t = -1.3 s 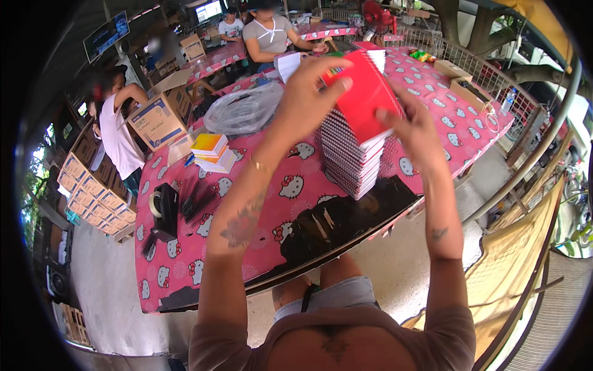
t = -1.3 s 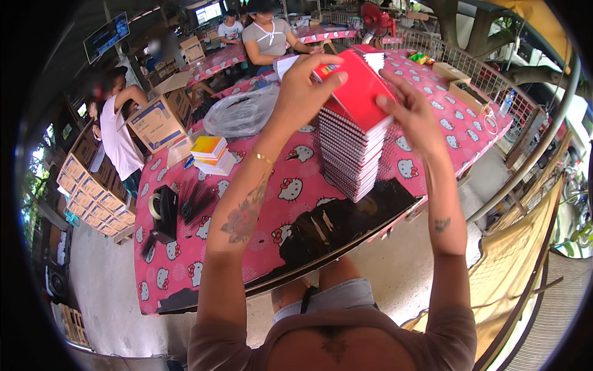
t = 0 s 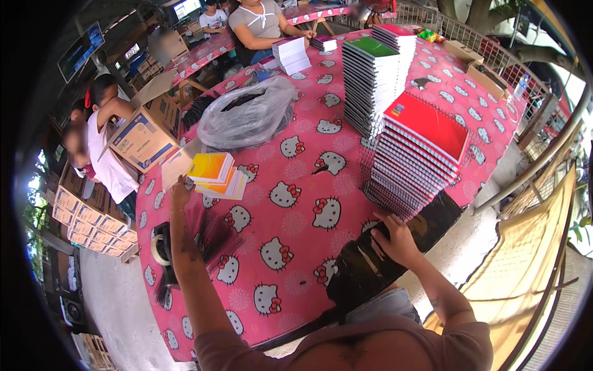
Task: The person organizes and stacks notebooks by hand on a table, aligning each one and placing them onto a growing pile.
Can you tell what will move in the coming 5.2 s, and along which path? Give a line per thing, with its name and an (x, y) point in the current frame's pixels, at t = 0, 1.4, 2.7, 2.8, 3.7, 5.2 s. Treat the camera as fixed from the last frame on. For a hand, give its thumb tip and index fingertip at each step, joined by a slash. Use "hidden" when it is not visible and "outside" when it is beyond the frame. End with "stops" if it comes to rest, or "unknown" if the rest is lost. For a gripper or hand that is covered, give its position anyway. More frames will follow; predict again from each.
stack of pink spiral notebooks: (397, 53) (397, 53) (397, 53) (397, 53) (387, 59) (382, 84)
left hand: (190, 183)/(182, 177) (341, 263)/(337, 249) (432, 122)/(418, 124) (415, 109)/(401, 112) (363, 80)/(371, 79) (336, 136)/(330, 141)
right hand: (376, 232)/(377, 213) outside (447, 103)/(435, 107) (439, 97)/(428, 102) (387, 76)/(373, 82) (373, 131)/(361, 115)

